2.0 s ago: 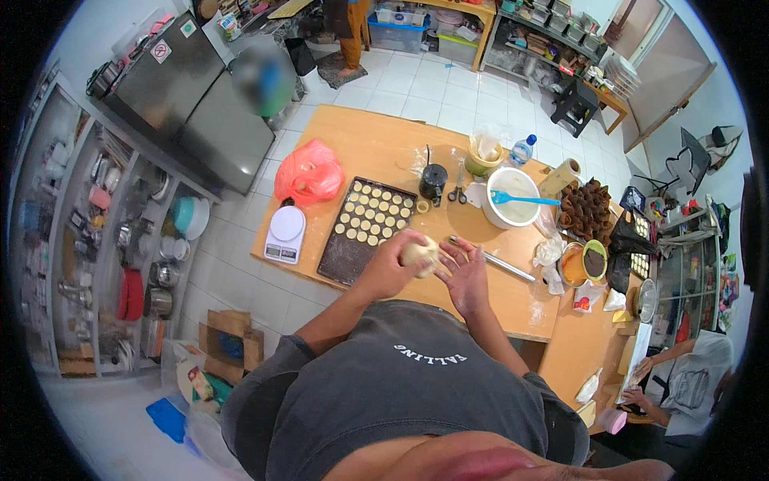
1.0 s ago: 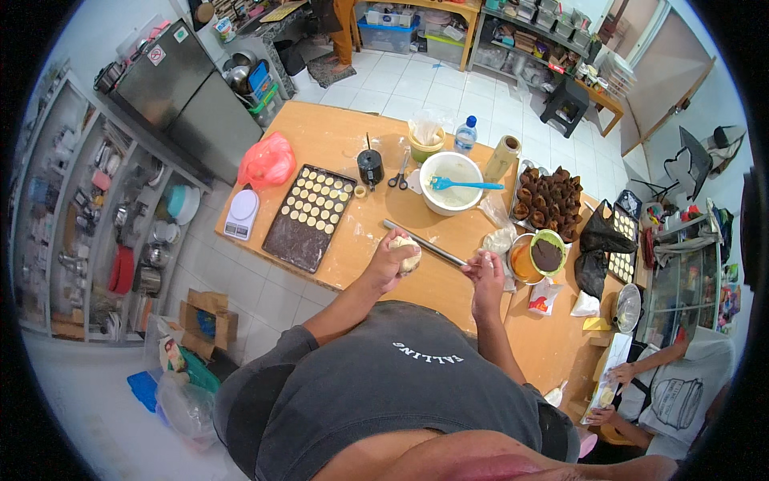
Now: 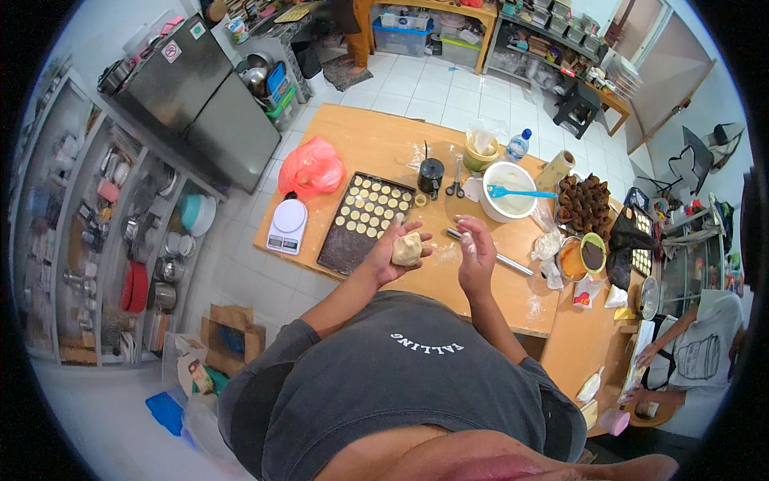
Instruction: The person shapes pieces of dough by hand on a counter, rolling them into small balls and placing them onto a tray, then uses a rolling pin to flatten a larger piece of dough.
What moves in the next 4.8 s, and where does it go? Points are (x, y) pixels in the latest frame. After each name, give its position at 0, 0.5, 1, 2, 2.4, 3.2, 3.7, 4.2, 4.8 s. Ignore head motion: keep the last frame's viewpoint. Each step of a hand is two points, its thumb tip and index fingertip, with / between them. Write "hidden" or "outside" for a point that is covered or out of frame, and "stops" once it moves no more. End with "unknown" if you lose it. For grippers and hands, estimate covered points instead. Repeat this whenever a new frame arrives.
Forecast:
large lump of pale dough: (407, 249) (379, 239) (441, 271) hidden hidden (423, 275) (420, 286) hidden hidden
left hand: (398, 222)/(416, 229) (384, 239)/(387, 231) (375, 252)/(379, 234) (374, 261)/(374, 253) (374, 256)/(371, 247) (370, 257)/(368, 248) (368, 263)/(368, 255) (362, 267)/(364, 259) (359, 262)/(360, 254)
right hand: (462, 236)/(459, 224) (431, 235)/(408, 236) (433, 265)/(438, 266) (418, 269)/(425, 252) (407, 270)/(416, 250) (436, 273)/(439, 249) (424, 300)/(421, 279) (414, 281)/(425, 264) (416, 273)/(422, 258)

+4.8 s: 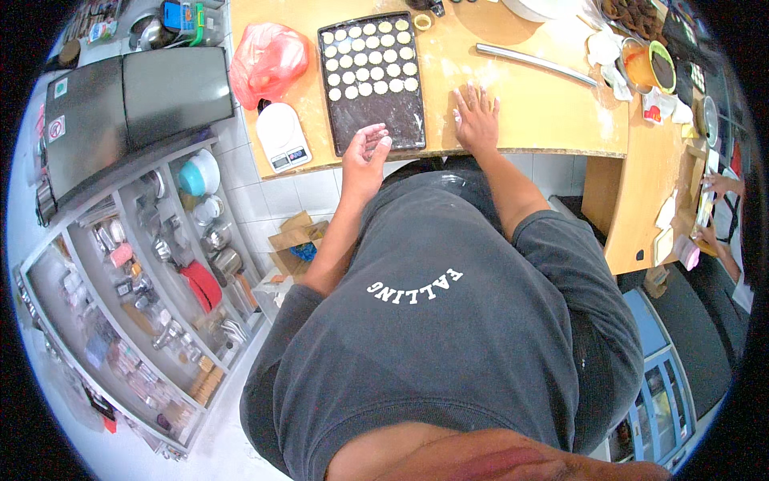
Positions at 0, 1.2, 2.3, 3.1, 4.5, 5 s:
large lump of pale dough: hidden (468, 123) (501, 100) (490, 104) (512, 92) (513, 96)
steel rolling pin: (538, 63) (538, 63) (534, 62) (532, 72) (568, 97) (526, 104)
left hand: (387, 141)/(382, 128) (450, 133)/(443, 116) (517, 111)/(497, 98) (506, 108)/(483, 101) (519, 109)/(512, 86) (505, 123)/(488, 111)
right hand: (458, 111)/(458, 91) (483, 131)/(480, 111) (570, 78)/(572, 78) (562, 87)/(556, 77) (590, 124)/(592, 122) (564, 120)/(560, 108)

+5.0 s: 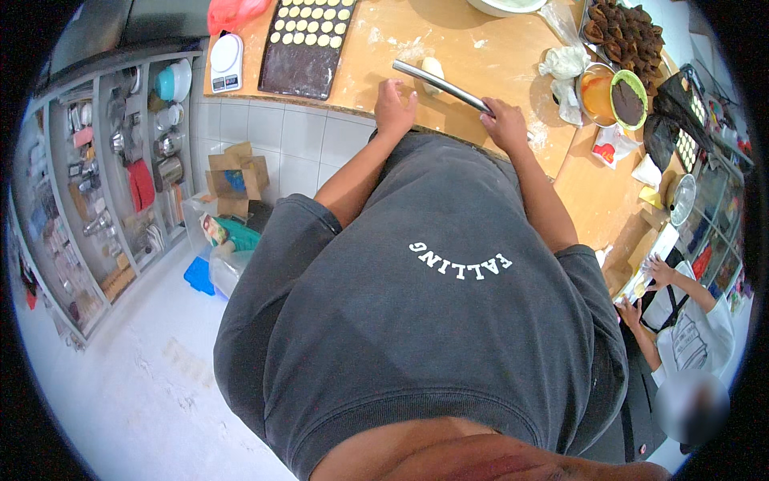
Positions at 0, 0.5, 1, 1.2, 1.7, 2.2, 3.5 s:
steel rolling pin: (449, 89) (452, 95) (456, 89) (457, 88) (456, 73) (455, 61) (453, 93)
left hand: (416, 99)/(403, 83) (420, 102)/(416, 78) (418, 96)/(412, 72) (421, 95)/(411, 71) (423, 76)/(412, 52) (416, 54)/(409, 37) unknown
right hand: (482, 114)/(484, 102) (478, 102)/(471, 88) (475, 94)/(471, 84) (473, 94)/(471, 75) (463, 78)/(459, 52) (461, 66)/(461, 50) (472, 119)/(466, 96)

